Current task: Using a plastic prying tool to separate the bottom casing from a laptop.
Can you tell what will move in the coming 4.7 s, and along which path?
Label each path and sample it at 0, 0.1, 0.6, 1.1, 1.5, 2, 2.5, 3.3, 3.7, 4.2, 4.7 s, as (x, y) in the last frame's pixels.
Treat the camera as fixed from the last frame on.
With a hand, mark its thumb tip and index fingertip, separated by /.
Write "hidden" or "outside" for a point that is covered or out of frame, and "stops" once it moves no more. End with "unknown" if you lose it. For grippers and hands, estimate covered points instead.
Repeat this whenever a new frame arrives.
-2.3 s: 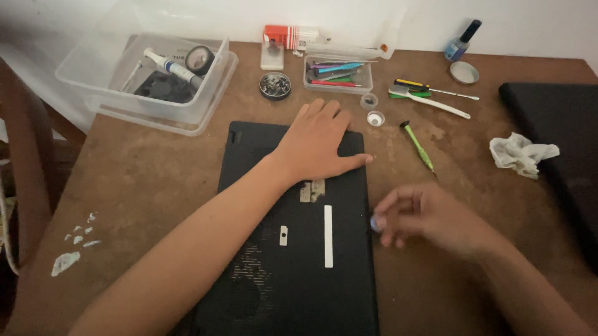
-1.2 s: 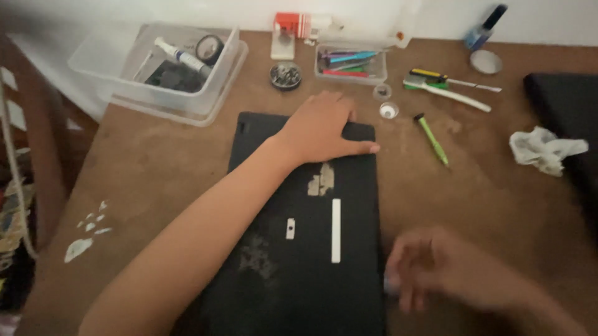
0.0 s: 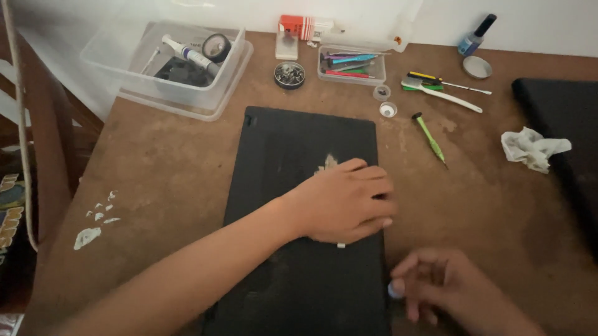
black laptop with stickers on its underside: (305, 217) (304, 208) (306, 205) (305, 204) (305, 205) (306, 206) (305, 203) (305, 204) (303, 202) stops
small blue plastic prying pick: (394, 290) (394, 268) (403, 296) (406, 314) (401, 293) (394, 247) (392, 227) (393, 226) (388, 217) (387, 210) (401, 263)
left hand: (389, 222)/(389, 214) (386, 208)/(382, 201) (391, 203)/(386, 196) (389, 208)/(387, 196) (388, 207)/(386, 196) (379, 192)/(377, 192) (374, 190)/(378, 194) (372, 188)/(382, 190) (381, 162)/(377, 168) (373, 160)/(368, 168) (381, 161)/(366, 168)
right hand: (392, 288)/(395, 286) (394, 267)/(394, 268) (398, 295)/(405, 295) (400, 311)/(410, 314) (404, 290)/(406, 295) (393, 243)/(397, 247) (389, 222)/(393, 225) (396, 227)/(386, 219) (395, 211)/(387, 217) (390, 204)/(381, 209) (399, 259)/(394, 267)

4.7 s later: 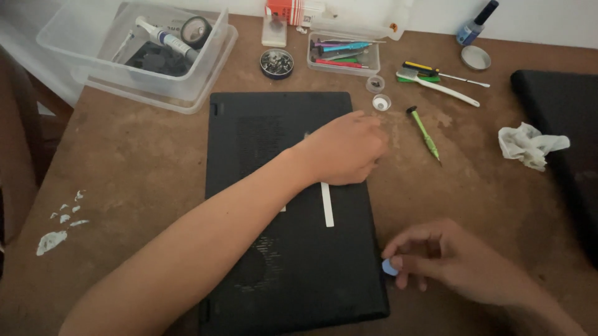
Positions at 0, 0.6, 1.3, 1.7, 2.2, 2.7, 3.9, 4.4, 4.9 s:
small blue plastic prying pick: (390, 267) (391, 280) (380, 329) (398, 302) (388, 274) (388, 251) (393, 293) (392, 289) (399, 310)
right hand: (388, 263)/(383, 271) (394, 275)/(386, 282) outside/(387, 319) (405, 304)/(400, 300) (389, 269)/(381, 273) (389, 248)/(383, 250) (394, 287)/(390, 291) (394, 287)/(388, 287) (401, 309)/(399, 303)

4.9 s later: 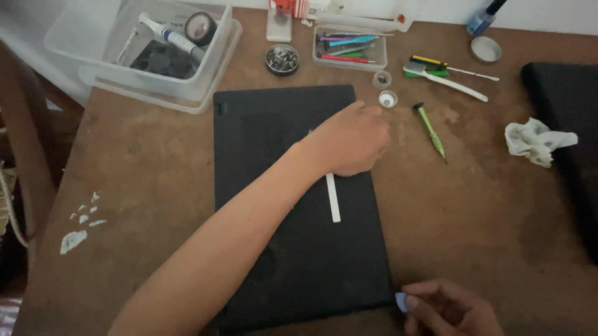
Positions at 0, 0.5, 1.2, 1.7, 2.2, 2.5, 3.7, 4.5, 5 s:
small blue plastic prying pick: (402, 301) (411, 292) (381, 198) (384, 213) (395, 251) (399, 263) (404, 284) hidden hidden
left hand: (375, 144)/(360, 154) (369, 138)/(353, 151) (362, 143)/(360, 154) (382, 184)/(365, 183) (402, 186)/(362, 185) (398, 191)/(364, 186) (400, 181)/(363, 178) (371, 123)/(349, 121) (319, 101)/(275, 84)
right hand: (405, 301)/(403, 295) (420, 290)/(416, 291) (381, 196)/(376, 192) (385, 211)/(381, 212) (392, 247)/(393, 251) (397, 263)/(399, 269) (398, 280)/(413, 271) (466, 287)/(439, 307) unknown

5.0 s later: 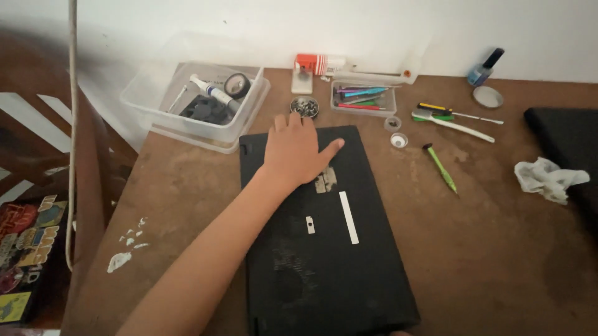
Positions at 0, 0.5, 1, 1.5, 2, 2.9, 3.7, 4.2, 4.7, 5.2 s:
black laptop with stickers on its underside: (316, 221) (353, 226) (343, 244) (325, 246) (325, 244) (323, 244) (325, 244) (325, 246) (322, 243) (320, 241)
small blue plastic prying pick: hidden hidden (470, 227) (430, 195) (393, 166) (409, 168) (421, 182) (422, 188) (423, 195) (423, 194)
left hand: (341, 141)/(303, 127) (335, 132)/(301, 160) (262, 191)/(238, 219) (248, 194)/(212, 218) (374, 164)/(352, 173) (368, 159)/(349, 171) (402, 161)/(373, 175) (432, 165)/(409, 172) (422, 164)/(410, 164) (419, 168)/(403, 162)

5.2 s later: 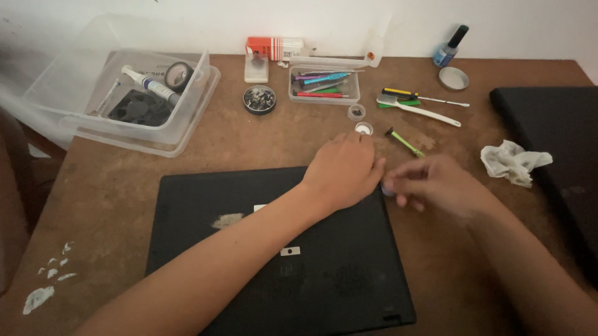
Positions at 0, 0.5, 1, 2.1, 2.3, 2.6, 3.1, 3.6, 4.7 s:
black laptop with stickers on its underside: (279, 248) (275, 242) (277, 245) (273, 241) (274, 241) (275, 242) (275, 244) (273, 243) (269, 240)
small blue plastic prying pick: (387, 189) (390, 211) (397, 227) (418, 298) (411, 271) (417, 286) (398, 225) (409, 261) hidden
left hand: (382, 160)/(365, 154) (370, 152)/(356, 146) (364, 148)/(356, 146) (373, 158)/(353, 160) (376, 159)/(353, 159) (374, 156)/(353, 161) (375, 161)/(358, 148) (273, 200)/(251, 176) (178, 178)/(166, 163)
right hand: (388, 186)/(384, 191) (390, 210)/(384, 213) (395, 225)/(392, 231) (413, 292)/(413, 299) (409, 271)/(406, 275) (411, 283)/(411, 290) (397, 221)/(395, 227) (405, 258)/(403, 261) (427, 246)/(446, 250)

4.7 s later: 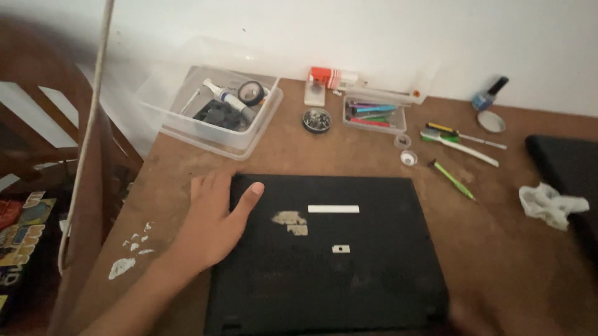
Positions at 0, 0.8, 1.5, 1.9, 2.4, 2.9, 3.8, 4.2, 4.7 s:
black laptop with stickers on its underside: (325, 245) (323, 254) (332, 257) stops
small blue plastic prying pick: hidden hidden (411, 167) (390, 168) (391, 171) (391, 170) (393, 183) (394, 177) (389, 182)
left hand: (263, 178)/(242, 166) (241, 264)/(204, 272) (376, 163)/(360, 167) (371, 155)/(360, 168) (378, 164)/(362, 166) (378, 167)/(362, 166) (379, 167)/(362, 167) (378, 167)/(360, 167) (381, 162)/(362, 166)
right hand: (466, 272)/(484, 279) (424, 227)/(423, 217) (404, 174)/(403, 163) (394, 170)/(391, 159) (395, 171)/(395, 156) (395, 173)/(392, 161) (397, 181)/(391, 172) (398, 177)/(394, 168) (392, 183)/(394, 172)

